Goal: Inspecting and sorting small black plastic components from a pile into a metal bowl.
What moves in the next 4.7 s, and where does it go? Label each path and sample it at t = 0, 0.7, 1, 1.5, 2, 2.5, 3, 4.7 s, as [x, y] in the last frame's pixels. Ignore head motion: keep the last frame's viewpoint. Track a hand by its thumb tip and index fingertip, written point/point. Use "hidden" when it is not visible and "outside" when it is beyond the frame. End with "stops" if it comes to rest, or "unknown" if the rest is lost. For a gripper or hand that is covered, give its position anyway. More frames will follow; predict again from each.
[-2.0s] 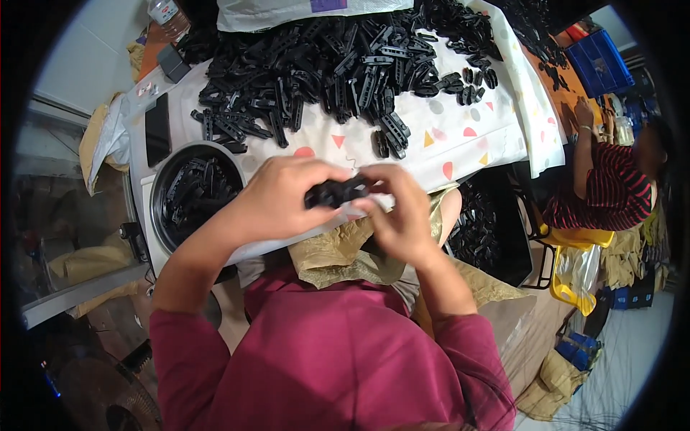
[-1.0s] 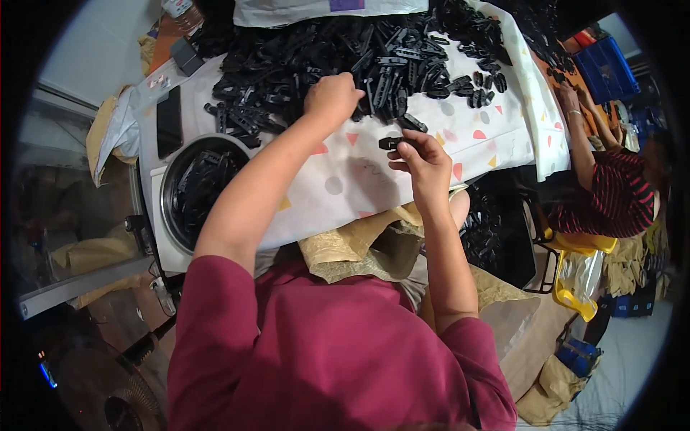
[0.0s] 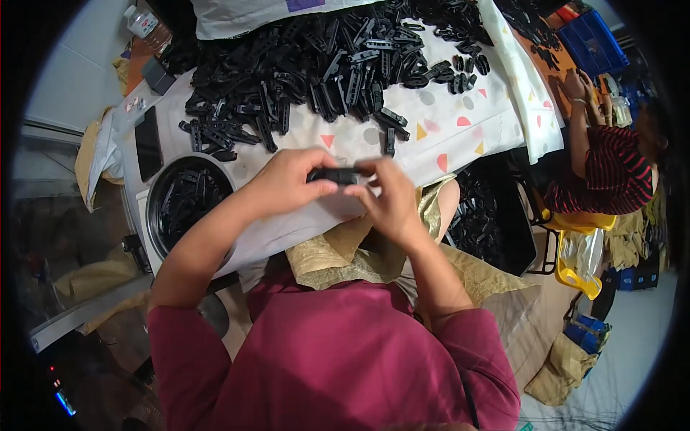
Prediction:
black plastic clip: [337, 176] [330, 133] [326, 114] [303, 160] [357, 110] [325, 125] [318, 156] hidden
black plastic clip: [389, 140] [369, 140] [377, 132] [355, 162] hidden hidden hidden hidden
black plastic clip: hidden hidden hidden hidden hidden [396, 114] [362, 154] hidden
left hand: [325, 186]/[329, 164] [340, 93]/[325, 90] [355, 119]/[348, 114] [353, 180]/[346, 146] [365, 116]/[365, 113] [347, 129]/[347, 114] [357, 164]/[352, 138] [322, 110]/[319, 104]
right hand: [354, 183]/[367, 159] [382, 137]/[386, 126] [390, 149]/[396, 133] [365, 171]/[386, 146] [428, 123]/[430, 118] [393, 118]/[399, 103] [383, 167]/[387, 156] [377, 133]/[383, 123]

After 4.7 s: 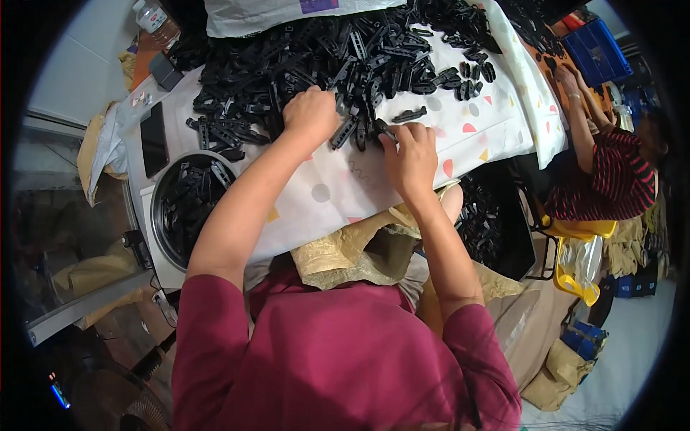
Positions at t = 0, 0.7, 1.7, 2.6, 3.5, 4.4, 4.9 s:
black plastic clip: [384, 129] [350, 144] [340, 173] [322, 159] [281, 111] [326, 156] [295, 196]
black plastic clip: hidden hidden hidden hidden [366, 112] [359, 168] hidden
left hand: [332, 113]/[329, 107] [333, 137]/[344, 135] [334, 185]/[338, 161] [356, 164]/[355, 147] [301, 113]/[297, 102] [345, 183]/[351, 158] [290, 217]/[284, 186]
right hand: [386, 138]/[392, 128] [365, 166]/[372, 155] [371, 182]/[375, 161] [381, 176]/[384, 151] [356, 122]/[372, 111] [371, 183]/[369, 165] [340, 182]/[347, 149]

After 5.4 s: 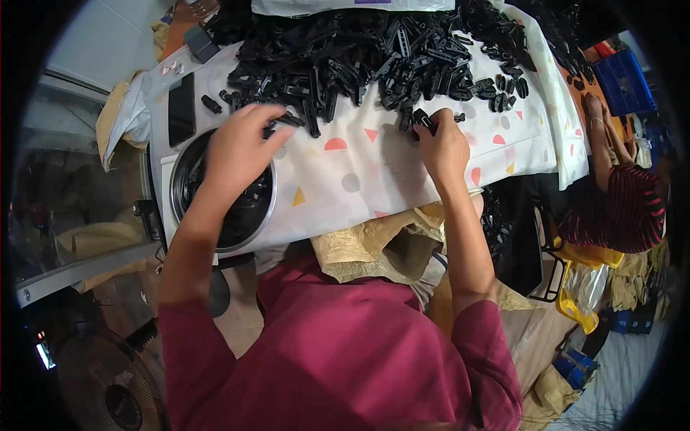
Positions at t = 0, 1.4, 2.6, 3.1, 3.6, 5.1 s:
black plastic clip: [425, 122] [387, 87] [425, 126] [353, 145] hidden [272, 183]
black plastic clip: [405, 119] [413, 122] [435, 152] [363, 147] hidden hidden
black plastic clip: hidden hidden hidden [404, 114] [411, 128] [320, 181]
left hand: [290, 131]/[275, 110] [390, 96]/[383, 87] [437, 150]/[433, 138] [356, 163]/[358, 134] [352, 90]/[347, 83] [301, 189]/[305, 157]
right hand: [420, 127]/[436, 126] [409, 130]/[422, 113] [436, 166]/[446, 155] [382, 152]/[399, 128] [409, 137]/[417, 137] [326, 208]/[345, 169]

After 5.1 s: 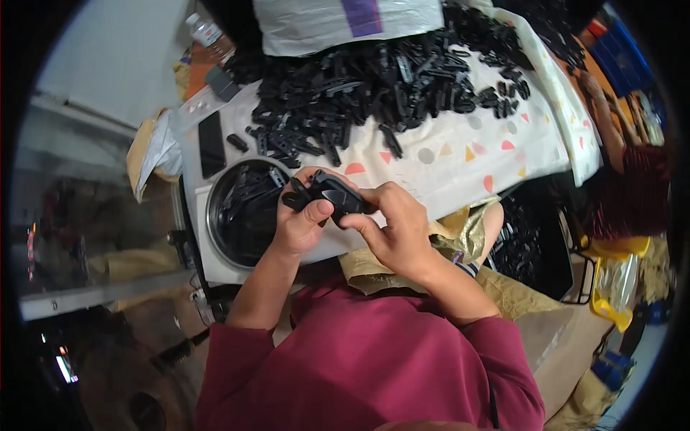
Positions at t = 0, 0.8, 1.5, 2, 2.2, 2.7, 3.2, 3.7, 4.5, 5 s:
round metal bowl: [250, 212] [250, 212] [250, 212] [250, 212] [250, 212] [250, 212] [250, 212] [250, 212] [277, 211] [476, 269]
tan woven paper sack: [394, 264] [394, 264] [400, 256] [396, 260] [380, 259] [413, 254] [427, 247] [414, 261] [371, 270] [396, 258]
left hand: [324, 205]/[327, 179] [294, 252]/[291, 248] [385, 273]/[382, 274] [236, 148]/[237, 134] [228, 150]/[225, 135] [341, 262]/[337, 247] [412, 273]/[414, 243] [361, 227]/[368, 208] [423, 280]/[420, 275] [414, 278]/[410, 269]
right hand: [349, 223]/[363, 187] [394, 227]/[396, 226] [375, 218]/[367, 205] [381, 260]/[376, 248] [385, 253]/[380, 241] [452, 235]/[445, 218] [461, 255]/[455, 248] [446, 316]/[444, 313] [344, 185]/[340, 181] [522, 285]/[520, 270]

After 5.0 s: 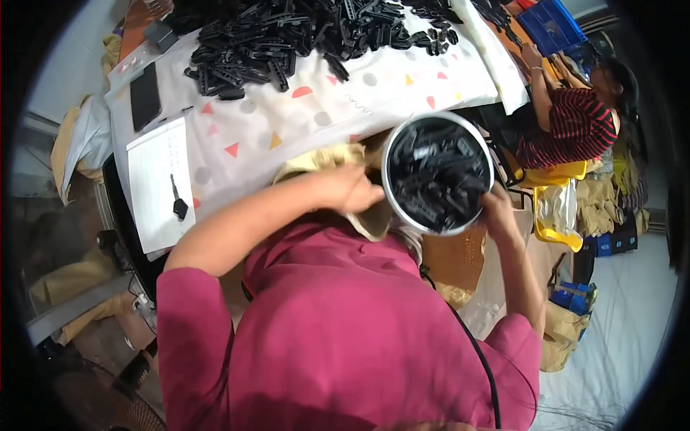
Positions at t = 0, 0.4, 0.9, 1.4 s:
round metal bowl: [438, 173] [417, 189] [417, 170] [429, 126]
tan woven paper sack: [350, 183] [352, 182] [347, 183] [331, 196]
left hand: [373, 200]/[363, 198] [354, 140]/[341, 145] [354, 133]/[338, 141] [350, 131]/[330, 114]
right hand: [481, 193]/[474, 181] [457, 196]/[449, 179] [456, 174]/[453, 158] [488, 152]/[475, 120]

